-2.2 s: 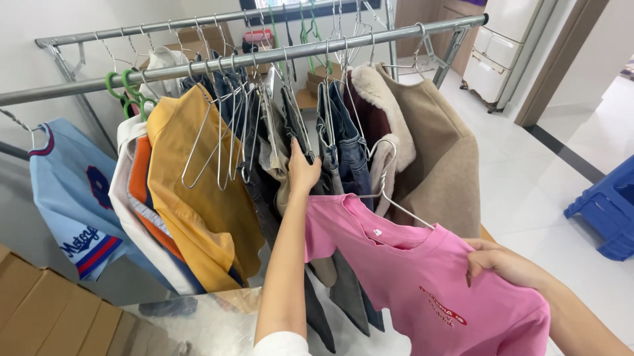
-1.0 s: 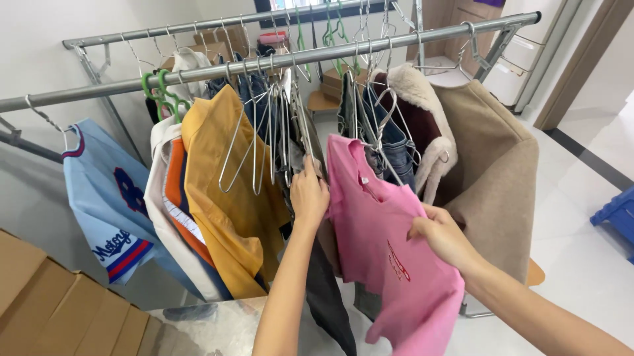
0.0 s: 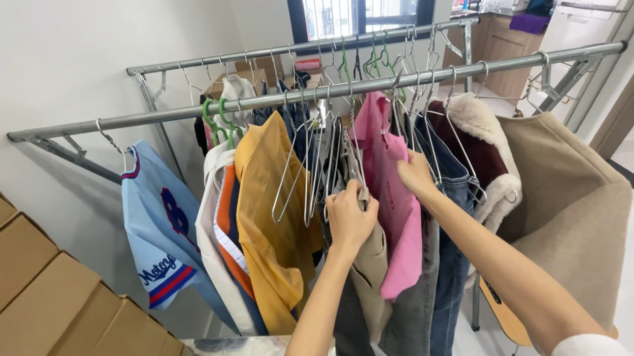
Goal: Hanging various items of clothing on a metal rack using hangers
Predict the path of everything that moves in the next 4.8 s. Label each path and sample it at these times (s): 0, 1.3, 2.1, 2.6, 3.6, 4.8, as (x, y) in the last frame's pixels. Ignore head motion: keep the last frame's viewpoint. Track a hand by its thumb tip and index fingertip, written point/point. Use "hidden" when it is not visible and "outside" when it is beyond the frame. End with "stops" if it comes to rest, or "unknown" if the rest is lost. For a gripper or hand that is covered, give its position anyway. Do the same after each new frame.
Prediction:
pink T-shirt on hanger: (391, 193) (424, 235) (512, 222) stops
khaki trousers on hanger: (367, 237) (439, 295) (499, 259) stops
left hand: (369, 199)/(364, 196) (390, 262)/(384, 243) outside outside outside outside
right hand: (401, 167)/(392, 162) (420, 275)/(398, 244) outside outside outside outside

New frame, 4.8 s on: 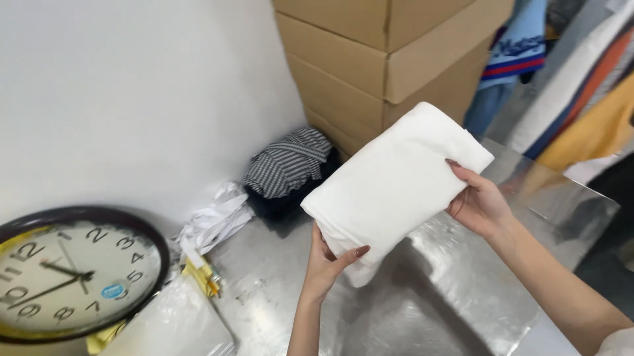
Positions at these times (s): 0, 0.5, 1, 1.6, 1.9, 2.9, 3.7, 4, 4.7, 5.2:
white collared shirt: (396, 188) (617, 207) outside outside outside outside outside outside outside outside
left hand: (360, 251)/(331, 211) (539, 231)/(598, 217) outside outside outside outside outside outside outside outside
right hand: (452, 169)/(442, 157) outside outside outside outside outside outside outside outside outside

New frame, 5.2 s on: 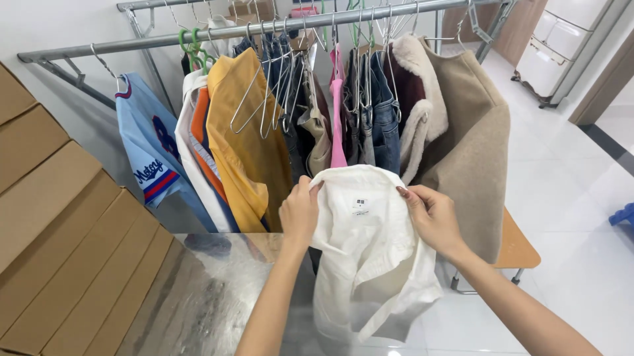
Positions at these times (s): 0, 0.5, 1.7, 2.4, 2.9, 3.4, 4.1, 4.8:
white collared shirt: (369, 247) (320, 242) (287, 205) (311, 233) (343, 244) (336, 229) (338, 205) (342, 229)
silver wire hanger: (258, 91) (258, 91) (279, 78) (374, 156) (426, 199) (398, 194) (396, 183) (428, 174)
left hand: (315, 187)/(311, 187) (278, 170)/(276, 165) (273, 152)/(274, 148) (273, 165)/(272, 161) (320, 167)/(323, 161) (308, 154)/(308, 151) (326, 141)/(329, 120) (340, 148)/(331, 154)
right hand: (407, 187)/(396, 193) (358, 161)/(348, 173) (287, 93)/(285, 86) (452, 197)/(422, 177) (497, 242)/(469, 218) (461, 232)/(425, 228) (448, 246)/(407, 227) (408, 208)/(431, 198)

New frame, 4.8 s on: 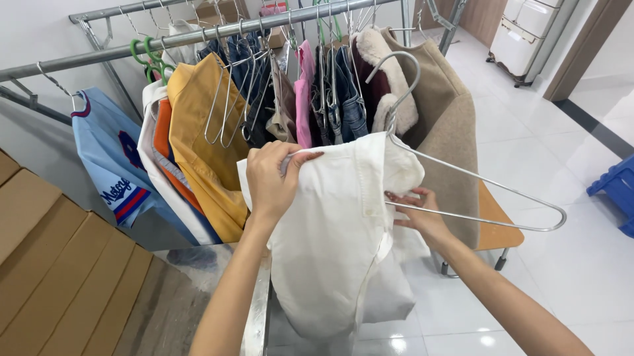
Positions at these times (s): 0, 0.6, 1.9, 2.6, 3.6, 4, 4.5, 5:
white collared shirt: (327, 232) (338, 229) (350, 243) (381, 233) (284, 238) (272, 222) (291, 205) (289, 180)
silver wire hanger: (406, 173) (330, 162) (378, 176) (396, 179) (254, 159) (266, 149) (279, 139) (267, 96)
left hand: (314, 151)/(305, 157) (263, 167)/(260, 175) (309, 177)/(302, 180) (310, 182)/(303, 181) (241, 182)/(240, 167) (240, 166)/(242, 153) (264, 115)/(279, 114) (265, 131)/(255, 116)
right hand: (393, 203)/(416, 190) (463, 166)/(453, 169) (441, 173)/(448, 141) (446, 177)/(455, 182) (279, 232)/(270, 200) (279, 217)/(273, 187) (297, 202)/(289, 175) (286, 158)/(278, 135)

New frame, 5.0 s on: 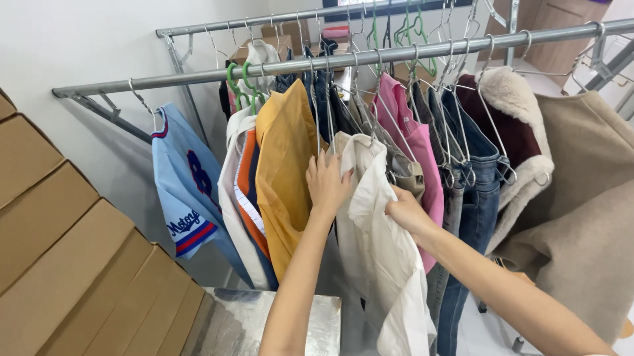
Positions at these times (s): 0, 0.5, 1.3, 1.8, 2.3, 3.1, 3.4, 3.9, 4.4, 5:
white collared shirt: (381, 242) (349, 188) (349, 193) stops
silver wire hanger: (373, 143) (347, 86) (338, 90) (334, 98) hidden hidden hidden hidden hidden hidden
left hand: (349, 174)/(339, 156) (329, 177)/(329, 162) (333, 182)/(333, 171) (256, 289)/(266, 281) outside outside outside outside outside outside
right hand: (383, 216)/(371, 185) (354, 147)/(342, 128) (345, 147)/(348, 114) (323, 235)/(303, 225) outside outside outside outside outside outside

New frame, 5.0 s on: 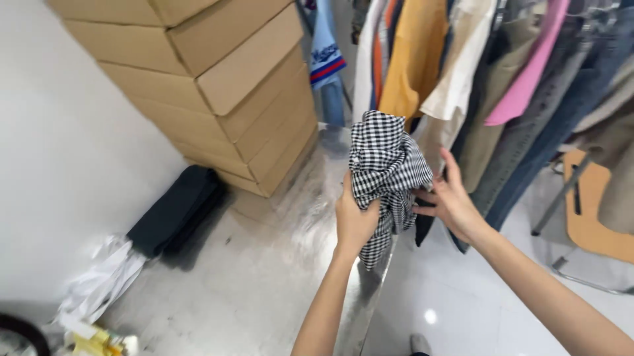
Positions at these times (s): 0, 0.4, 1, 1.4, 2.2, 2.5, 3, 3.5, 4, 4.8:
black-and-white gingham garment: (386, 178) (504, 165) (565, 143) (551, 127) (545, 140) (530, 129) (539, 108) (558, 155) (588, 146) (552, 124)
left hand: (378, 194)/(353, 163) (504, 196)/(458, 149) (461, 124)/(460, 138) (486, 114)/(474, 123) (524, 119)/(488, 120) (490, 91)/(465, 103) (534, 83)/(505, 86) (497, 97)/(494, 115) (529, 151)/(566, 80) (517, 75)/(493, 75)
right hand: (434, 175)/(440, 150) (508, 171)/(494, 161) (629, 131)/(606, 130) (571, 147)/(593, 107) (590, 129)/(575, 124) (618, 145)/(605, 136) (543, 165)/(556, 119) (579, 133)/(561, 120) (580, 126)/(564, 122) (622, 148)/(610, 140)

